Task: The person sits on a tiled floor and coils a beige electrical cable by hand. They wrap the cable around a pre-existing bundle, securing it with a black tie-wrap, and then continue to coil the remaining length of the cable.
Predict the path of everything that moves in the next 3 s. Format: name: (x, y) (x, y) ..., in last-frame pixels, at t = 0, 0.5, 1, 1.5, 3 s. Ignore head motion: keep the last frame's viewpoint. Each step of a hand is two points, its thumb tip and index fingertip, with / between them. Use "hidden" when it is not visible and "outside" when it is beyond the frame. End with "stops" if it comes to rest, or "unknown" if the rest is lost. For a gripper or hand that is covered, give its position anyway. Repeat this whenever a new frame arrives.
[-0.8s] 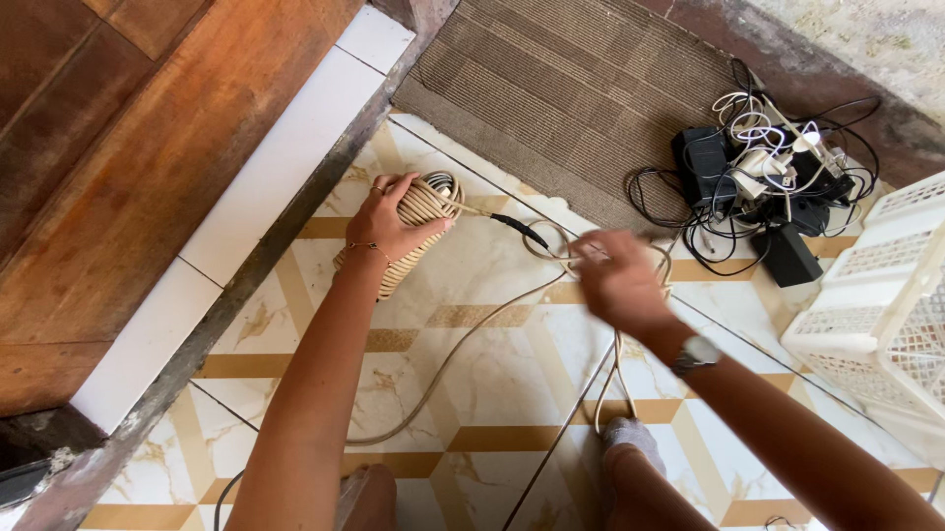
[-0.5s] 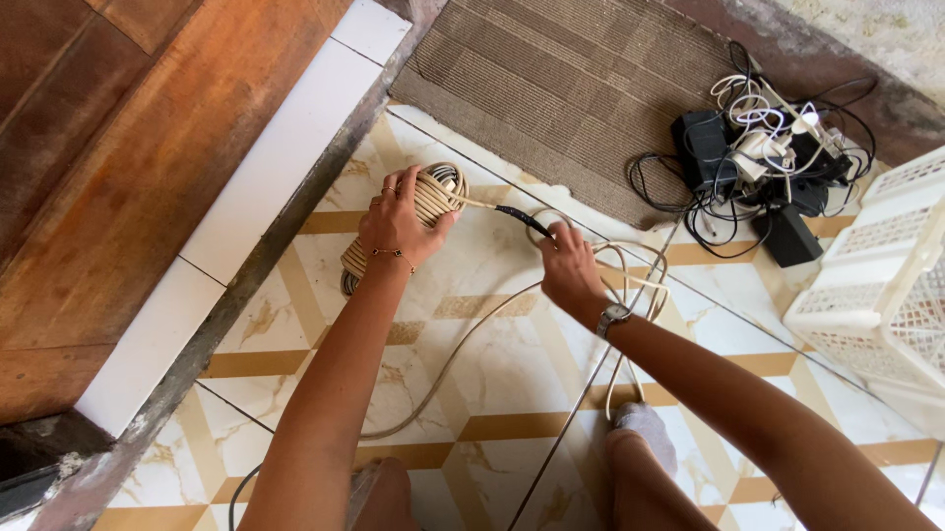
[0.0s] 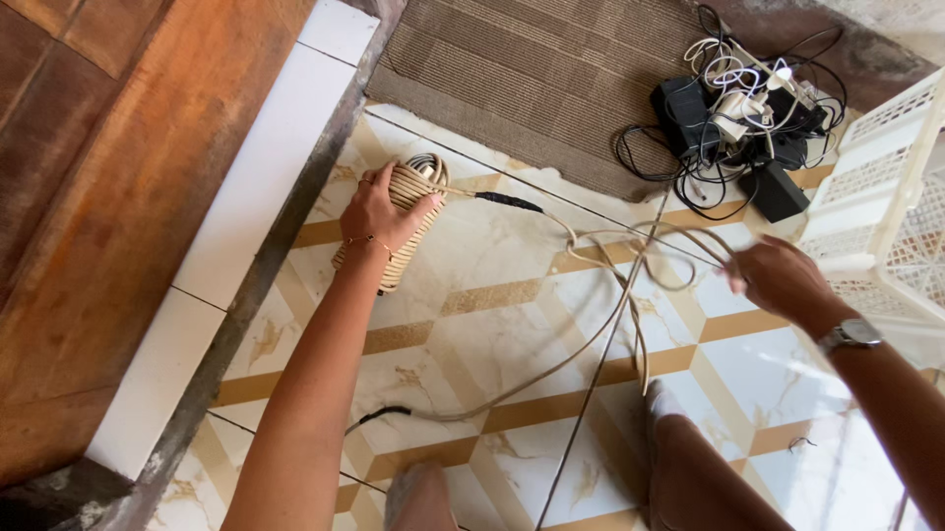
coiled beige electrical cable: (393, 226) (396, 223) (394, 231) (417, 265) (390, 252)
left hand: (438, 202)/(392, 160) (442, 208)/(398, 162) (440, 235)/(396, 181) (455, 256)/(418, 215) (419, 238)/(375, 170)
right hand: (735, 264)/(730, 284) (465, 193)/(475, 169) (441, 199)/(447, 201) (478, 228)/(485, 238) (434, 198)/(438, 218)

